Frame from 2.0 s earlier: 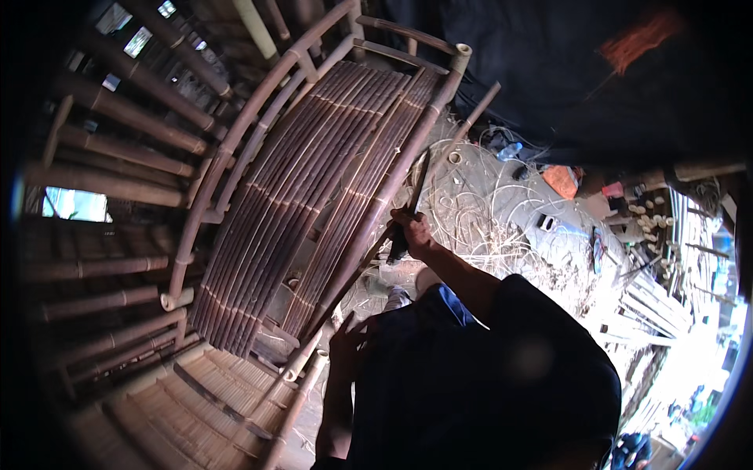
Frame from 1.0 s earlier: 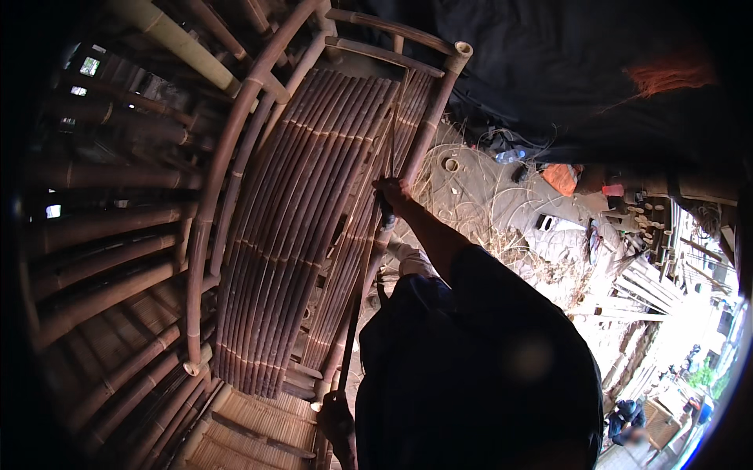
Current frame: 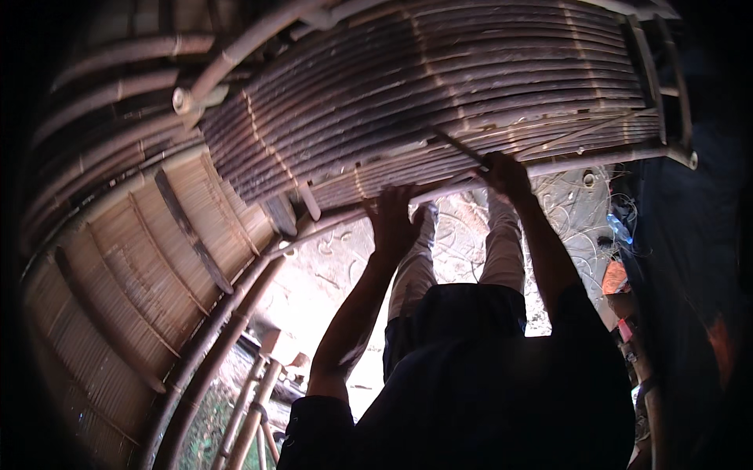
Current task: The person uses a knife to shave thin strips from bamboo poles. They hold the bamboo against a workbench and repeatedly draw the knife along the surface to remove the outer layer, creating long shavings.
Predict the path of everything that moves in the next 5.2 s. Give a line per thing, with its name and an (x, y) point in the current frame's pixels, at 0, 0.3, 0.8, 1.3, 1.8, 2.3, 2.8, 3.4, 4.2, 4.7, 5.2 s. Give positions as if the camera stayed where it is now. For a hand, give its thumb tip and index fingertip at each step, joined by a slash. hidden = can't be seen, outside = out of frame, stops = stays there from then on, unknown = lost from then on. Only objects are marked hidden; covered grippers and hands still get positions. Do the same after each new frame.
large knife with black handle: (461, 149) (460, 138) (456, 132) (499, 168) (529, 181) (535, 147) (651, 126) (612, 181) (534, 276) (590, 312) (591, 400)
narrow dark bamboo slat: (453, 153) (453, 153) (439, 163) (451, 159) (483, 146) (487, 128) (487, 128) (487, 128) (487, 128) hidden hidden
long brown bamboo slat with pale underside: (441, 126) (441, 126) (441, 126) (441, 126) (441, 126) (441, 126) (441, 126) (441, 126) (425, 129) (452, 298) (621, 375)
left hand: (422, 210)/(408, 183) (357, 207)/(327, 188) (363, 178)/(341, 164) (359, 174)/(338, 165) (415, 183)/(398, 156) (411, 187)/(402, 157) (420, 221)/(411, 213) (428, 184)/(416, 177) (374, 141)/(373, 140) unknown
right hand: (469, 173)/(486, 165) (464, 157)/(484, 154) (462, 153)/(479, 148) (489, 198)/(504, 173) (515, 214)/(536, 191) (523, 175)/(537, 156) (650, 138)/(654, 121) (602, 194)/(615, 185) (515, 298)/(523, 298) (565, 317)/(593, 296) (536, 418)/(561, 390)

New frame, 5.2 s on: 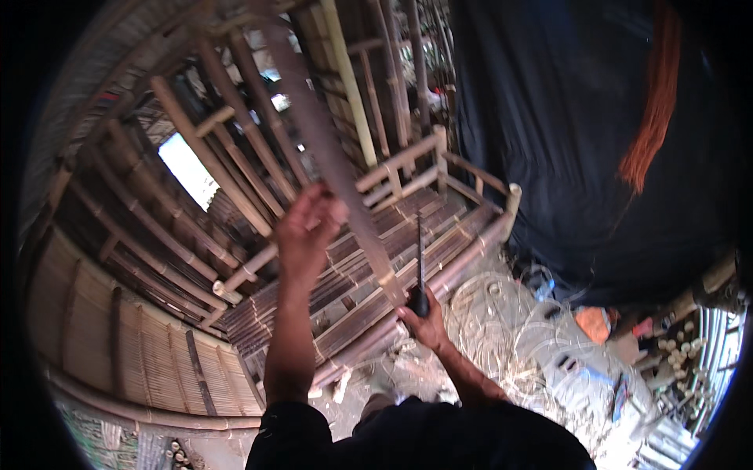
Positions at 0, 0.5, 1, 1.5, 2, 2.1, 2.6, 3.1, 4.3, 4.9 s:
large knife with black handle: (420, 270) (434, 312) (427, 370) (457, 403) (485, 399) (472, 396) (439, 376) (436, 359) (461, 373) (480, 366)
long brown bamboo slat with pale underside: (362, 229) (384, 209) (411, 237) (396, 314) (398, 316) (398, 316) (383, 272) (384, 268) (349, 359) (365, 384)
left hand: (337, 213)/(324, 189) (397, 338)/(395, 335) (240, 264)/(259, 252) (298, 234)/(347, 232) (474, 377)/(436, 396) (465, 371)/(435, 389) (451, 352)/(434, 367) (435, 328)/(424, 346) (124, 332)/(128, 299) (107, 393)/(88, 352)
right hand: (395, 310)/(406, 293) (402, 349)/(419, 336) (389, 396)/(410, 384) (431, 412)/(461, 394) (470, 435)/(488, 419) (464, 432)/(481, 414) (441, 408)/(450, 398) (438, 393)/(449, 379) (464, 400)/(469, 391) (476, 390)/(482, 379)

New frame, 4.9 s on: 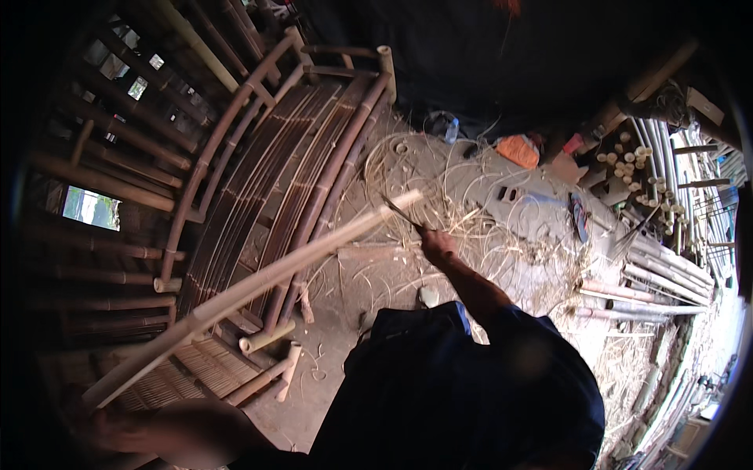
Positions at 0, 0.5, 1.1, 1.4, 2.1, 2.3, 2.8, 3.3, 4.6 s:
large knife with black handle: (404, 215) (478, 223) (446, 271) (472, 263) (453, 263) (455, 264) (460, 267) (450, 228) (395, 94)
long brown bamboo slat with pale underside: (277, 273) (313, 303) (219, 162) (249, 132) (203, 214) (226, 174) (251, 194) (272, 216) outside
right hand: (413, 241)/(413, 227) (479, 238)/(481, 231) (449, 291)/(454, 287) (463, 281)/(467, 281) (451, 287)/(455, 282) (450, 291)/(455, 286) (454, 291)/(459, 291) (448, 263)/(455, 259) (444, 193)/(461, 151)

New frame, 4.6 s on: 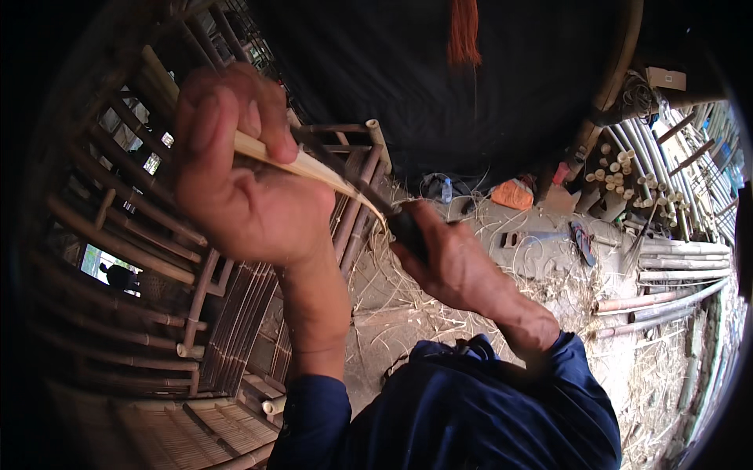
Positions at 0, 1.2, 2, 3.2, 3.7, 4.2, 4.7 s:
large knife with black handle: (359, 188) (414, 197) (537, 259) (333, 469) (335, 468) (333, 445) (326, 359)
long brown bamboo slat with pale underside: (318, 172) (283, 198) (353, 285) (336, 441) outside (311, 425) (294, 342)
left hand: (175, 146)/(238, 134) (181, 73)/(251, 65) (308, 273)/(372, 251) (302, 455)/(348, 418) outside/(294, 426) unknown
right hand: (405, 258)/(414, 223) (417, 276)/(427, 237) (467, 388)/(521, 303) outside outside outside/(373, 452) (357, 391)/(362, 372)

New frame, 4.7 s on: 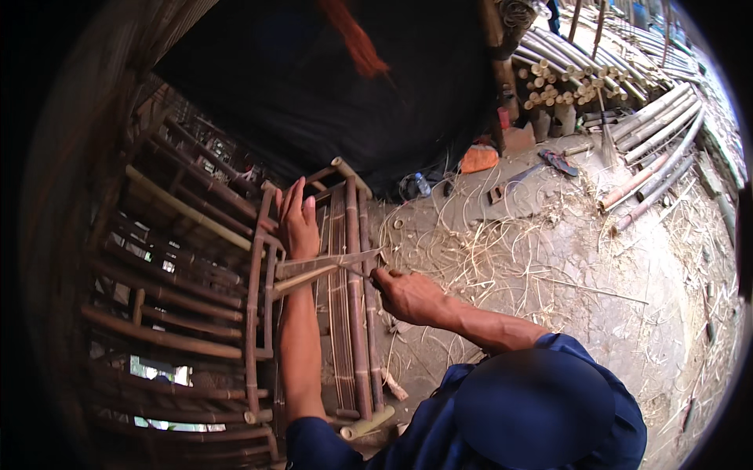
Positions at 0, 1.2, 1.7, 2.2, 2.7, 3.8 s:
large knife with black handle: (353, 270) (350, 208) (337, 180) (368, 242) (370, 251) (403, 270)
long brown bamboo slat with pale underside: (324, 263) (282, 183) (283, 148) (267, 178) (302, 228) (332, 211)
thin split bamboo strip: (308, 277) hidden (288, 144) (272, 167) (294, 213) (333, 197)
left hand: (314, 192)/(305, 176) (242, 97)/(233, 109) (240, 79)/(238, 86) (209, 113)/(198, 128) (326, 232)/(323, 231) (312, 178)/(300, 184)
right hand: (389, 292)/(385, 273) (368, 221)/(362, 208) (355, 185)/(344, 173) (374, 241)/(373, 231) (387, 256)/(386, 251) (424, 272)/(422, 267)

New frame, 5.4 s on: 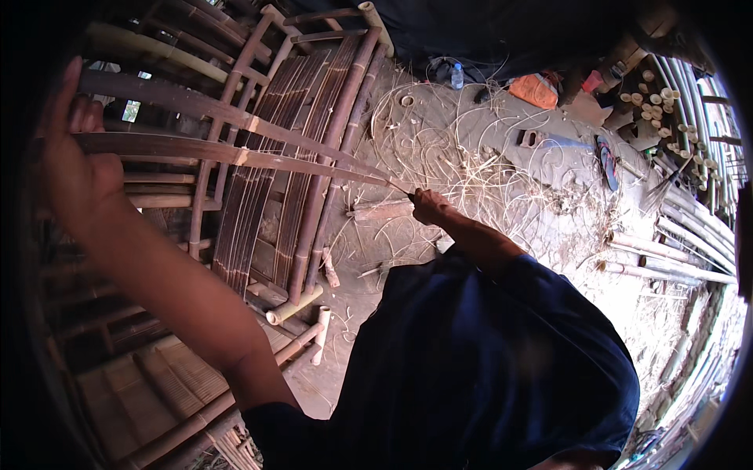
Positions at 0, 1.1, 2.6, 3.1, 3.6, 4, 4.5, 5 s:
large knife with black handle: (402, 190) (481, 234) (287, 120) (352, 129) (410, 62) (348, 94) (229, 146) (279, 159)
long brown bamboo slat with pale underside: (241, 156) (274, 205) (283, 188) (321, 208) (351, 96) (269, 161) (285, 197) (294, 226)
thin split bamboo strip: (253, 123) (267, 176) (251, 187) stops
left hand: (86, 64)/(72, 78) (152, 214)/(152, 210) (239, 284)/(240, 270) (325, 199)/(304, 192) (342, 160)/(347, 162) (282, 208)/(290, 216) (293, 258)/(301, 262) (302, 279)/(310, 270)
right hand: (418, 206)/(420, 200) (491, 254)/(500, 256) (286, 140)/(288, 145) (352, 141)/(357, 149) (388, 81)/(386, 79) (334, 107)/(345, 94) (275, 160)/(272, 155) (298, 194)/(323, 177)

